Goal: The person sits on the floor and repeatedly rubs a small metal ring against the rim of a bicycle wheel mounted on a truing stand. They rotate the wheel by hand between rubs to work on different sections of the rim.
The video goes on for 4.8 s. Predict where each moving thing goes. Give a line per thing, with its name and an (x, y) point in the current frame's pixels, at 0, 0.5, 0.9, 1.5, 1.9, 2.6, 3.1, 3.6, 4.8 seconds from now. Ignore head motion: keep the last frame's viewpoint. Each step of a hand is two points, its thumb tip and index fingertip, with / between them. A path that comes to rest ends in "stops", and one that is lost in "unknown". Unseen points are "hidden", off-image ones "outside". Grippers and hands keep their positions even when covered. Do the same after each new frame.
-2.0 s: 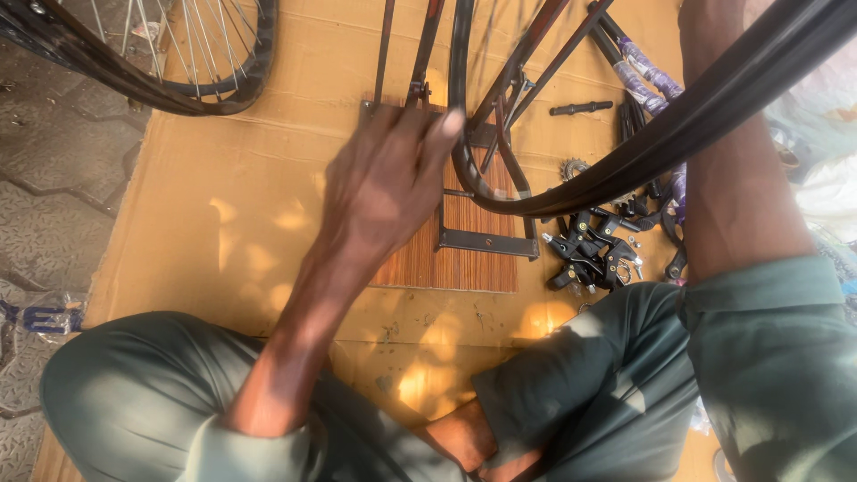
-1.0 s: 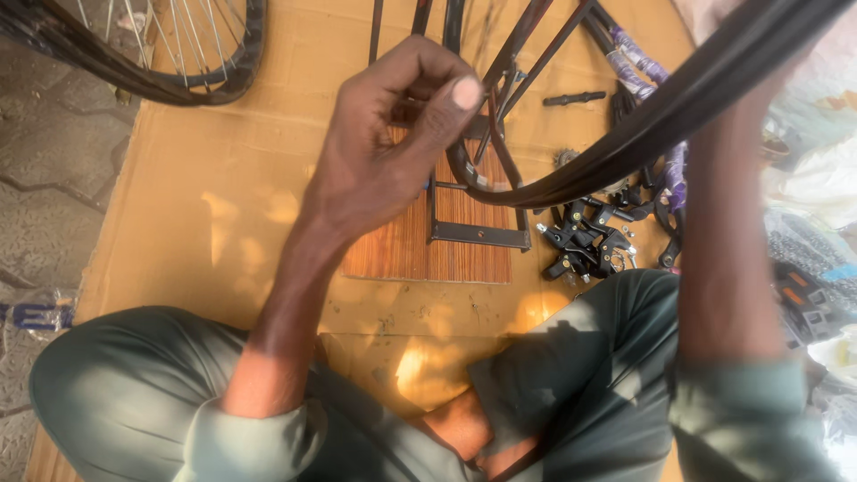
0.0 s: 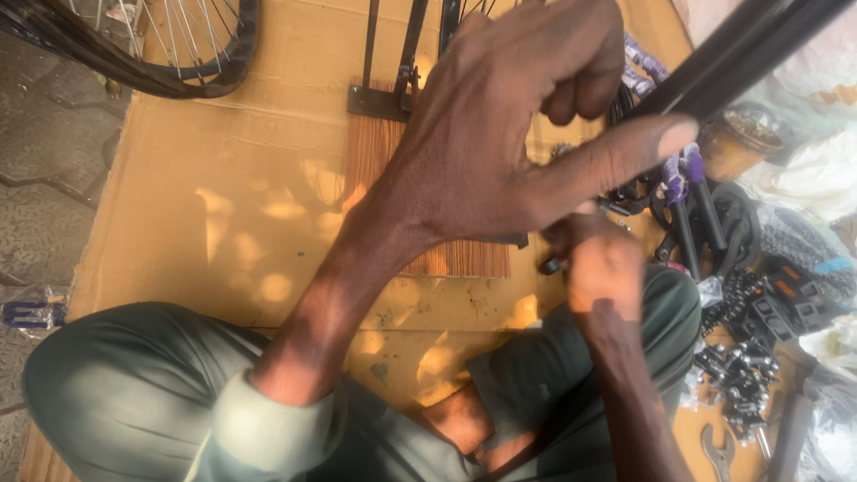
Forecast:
black bicycle wheel with black spokes: (669, 80) (474, 44) (603, 59) (660, 15) (649, 22) (659, 26) (602, 61) (602, 61) (656, 33)
left hand: (663, 144)/(589, 117) (708, 81)/(766, 13) (465, 54)/(482, 127) (661, 161)/(572, 153) (644, 175)/(575, 173) (719, 122)/(723, 62) (440, 161)/(424, 162) (459, 83)/(439, 105) (728, 111)/(611, 151)
right hand: (584, 198)/(560, 242) (586, 236)/(555, 270) (565, 243)/(540, 265) (555, 242)/(533, 262) (554, 241)/(530, 262) (550, 243)/(526, 264) (544, 245)/(522, 268) (540, 245)/(517, 267) (535, 242)/(513, 266)

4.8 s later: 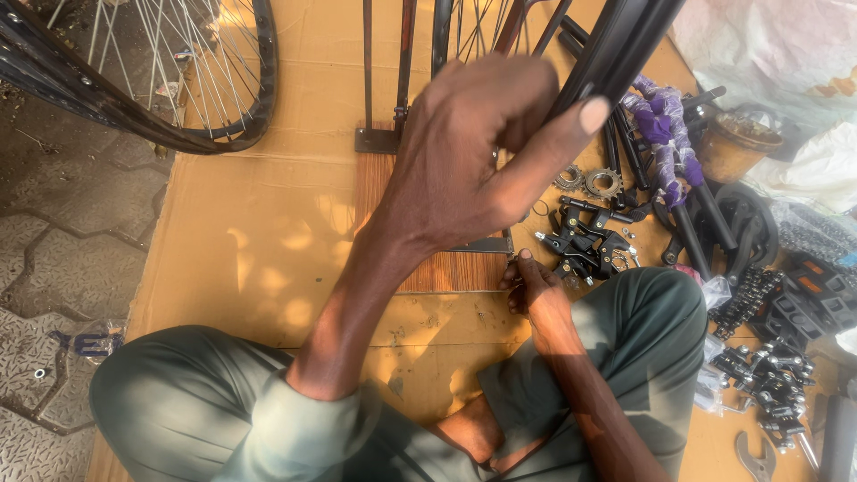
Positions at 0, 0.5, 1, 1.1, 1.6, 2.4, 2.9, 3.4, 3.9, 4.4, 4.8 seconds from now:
black bicycle wheel with black spokes: (576, 60) (576, 104) (560, 51) (552, 63) (509, 91) (548, 36) (556, 12) (551, 20) (552, 20) (557, 19) (552, 8)
small metal ring spoke wrench: hidden hidden (538, 247) (553, 235) (565, 179) (595, 39) outside outside outside outside outside
left hand: (590, 120)/(521, 159) (619, 11)/(566, 47) (586, 120)/(548, 145) (553, 132)/(528, 141) (484, 211)/(481, 187) (529, 191)/(505, 150) (535, 153)/(535, 109) (532, 149)/(532, 110) (534, 151)/(531, 112) (554, 145)/(521, 72) (541, 146)/(541, 115)
right hand: (526, 252)/(508, 276) (526, 253)/(509, 277) (538, 249)/(520, 254) (546, 240)/(535, 238) (550, 203)/(608, 151) (568, 128)/(585, 63) outside outside outside outside outside

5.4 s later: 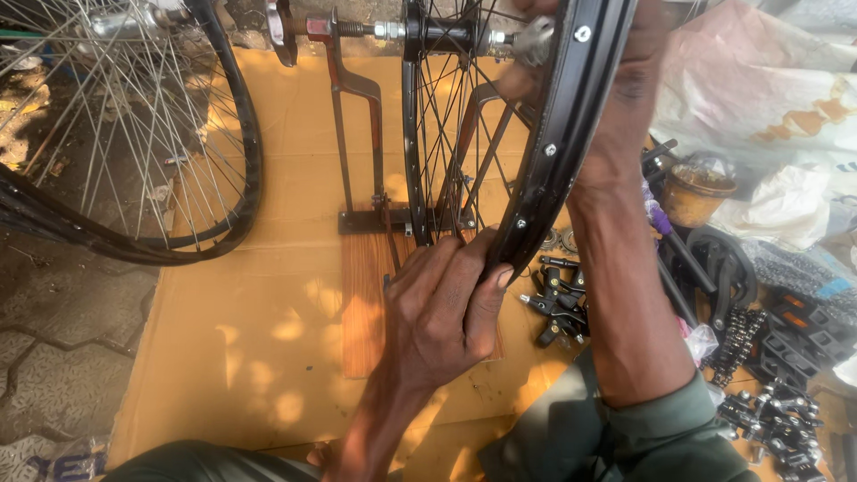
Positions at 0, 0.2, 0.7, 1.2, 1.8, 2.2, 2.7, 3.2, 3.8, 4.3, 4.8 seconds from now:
black bicycle wheel with black spokes: (502, 127) (501, 127) (502, 141) (503, 140) (500, 139) (497, 128) (509, 128) (504, 126) (499, 130) (501, 157) (491, 199)
small metal ring spoke wrench: (534, 42) (534, 46) (533, 58) (532, 69) (536, 50) (538, 36) (538, 40) (538, 43) (537, 31) (630, 132) (535, 314)
left hand: (497, 260)/(493, 234) (498, 258)/(494, 232) (522, 267)/(473, 210) (505, 257)/(506, 239) (499, 259)/(495, 246) (499, 259)/(497, 247) (515, 268)/(479, 218) (500, 254)/(495, 248) (495, 254)/(491, 256) (439, 266)/(455, 273) (395, 238)/(417, 230)
right hand: (508, 52)/outside (508, 11)/(574, 33) (583, 15)/outside (541, 67)/(532, 81) (497, 46)/(559, 53) (536, 85)/(557, 57) (564, 74)/(615, 25) (536, 34)/(527, 9) (490, 47)/(547, 32) (578, 134)/(592, 129) (515, 314)/(525, 321)

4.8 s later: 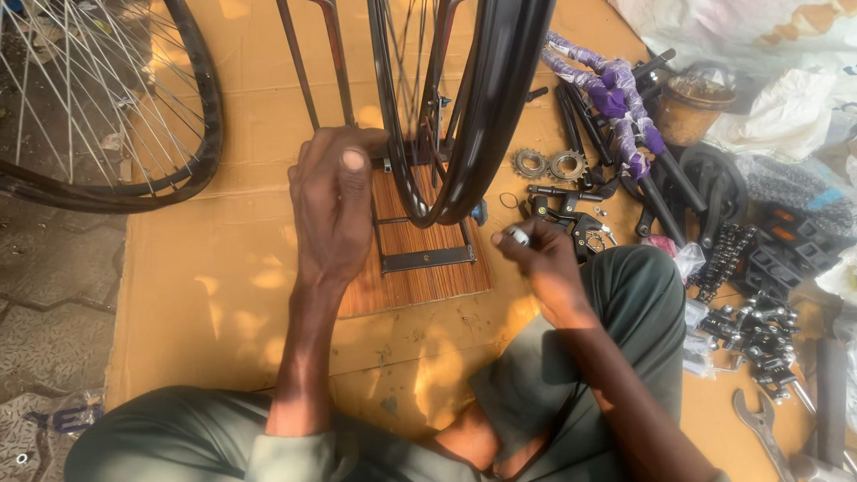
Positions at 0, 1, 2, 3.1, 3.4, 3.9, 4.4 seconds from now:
black bicycle wheel with black spokes: (458, 100) (491, 102) (491, 70) (496, 75) (482, 54) (460, 95) (437, 98)
small metal ring spoke wrench: (518, 237) (499, 252) (491, 257) (490, 256) (492, 257) (526, 187) (507, 174)
left hand: (349, 149)/(381, 146) (447, 79)/(436, 9) (508, 125)/(441, 128) (463, 86)/(429, 111) (500, 127)/(473, 156) (425, 232)/(421, 191) (431, 222)/(431, 213)
right hand: (498, 239)/(508, 245) (483, 256)/(491, 261) (474, 260)/(485, 265) (473, 261)/(484, 267) (475, 259)/(485, 265) (520, 204)/(525, 186) (496, 203)/(533, 146)

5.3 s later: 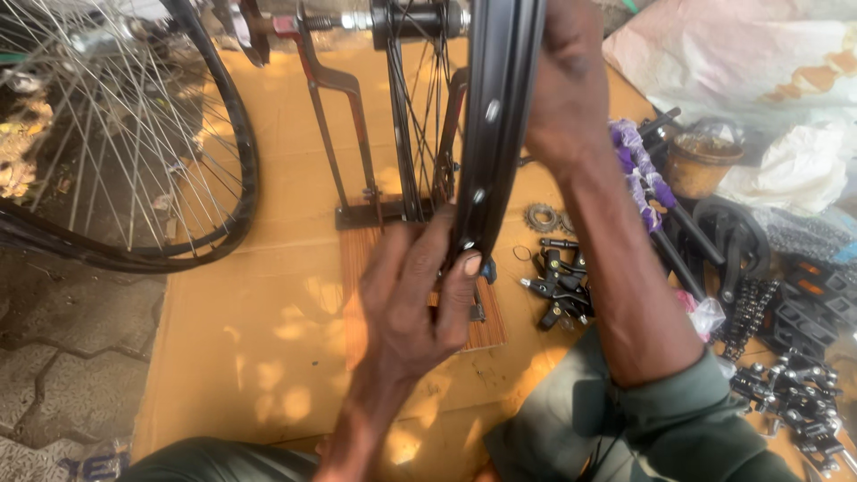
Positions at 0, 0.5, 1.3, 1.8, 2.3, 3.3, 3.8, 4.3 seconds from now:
black bicycle wheel with black spokes: (469, 120) (454, 118) (457, 119) (452, 115) (450, 124) (445, 123) (449, 112) (454, 98)
small metal ring spoke wrench: hidden hidden hidden (460, 47) (461, 24) hidden hidden (459, 30)
left hand: (471, 245)/(455, 201) (459, 239)/(452, 199) (467, 233)/(448, 186) (454, 250)/(448, 221) (458, 252)/(451, 224) (459, 236)/(455, 211) (472, 229)/(455, 198) (459, 245)/(456, 224)
right hand: (494, 18)/outside outside outside outside/(449, 22) (423, 42)/(495, 11) (471, 37)/(475, 13) (471, 18)/(489, 3) (460, 25)/(435, 10)

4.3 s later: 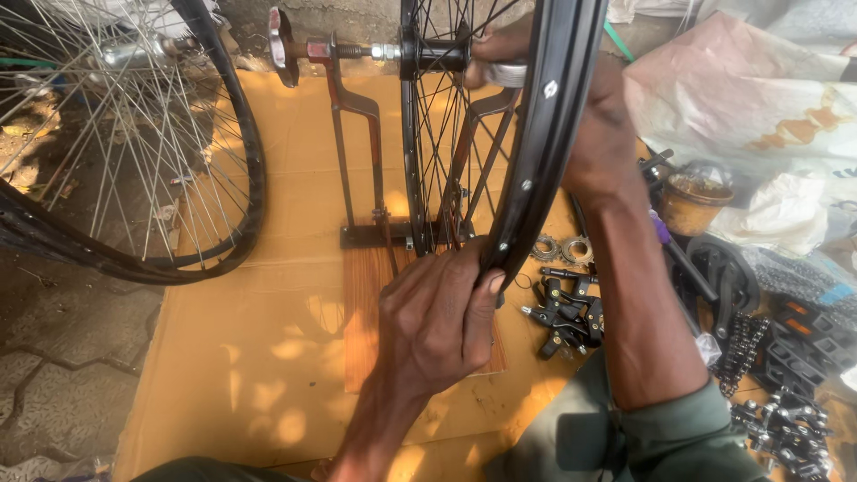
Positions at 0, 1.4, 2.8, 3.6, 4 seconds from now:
black bicycle wheel with black spokes: (493, 134) (494, 156) (491, 160) (488, 201) (478, 220)
small metal ring spoke wrench: (506, 74) hidden hidden (567, 228) (522, 322)
left hand: (490, 273)/(487, 253) (506, 269)/(488, 259) (494, 269)/(490, 258) (391, 252)/(436, 270) (382, 248)/(409, 246)
right hand: (507, 69)/(485, 54) (520, 90)/(562, 47) (533, 88)/(558, 65) (545, 241)/(556, 238) (509, 332)/(518, 331)

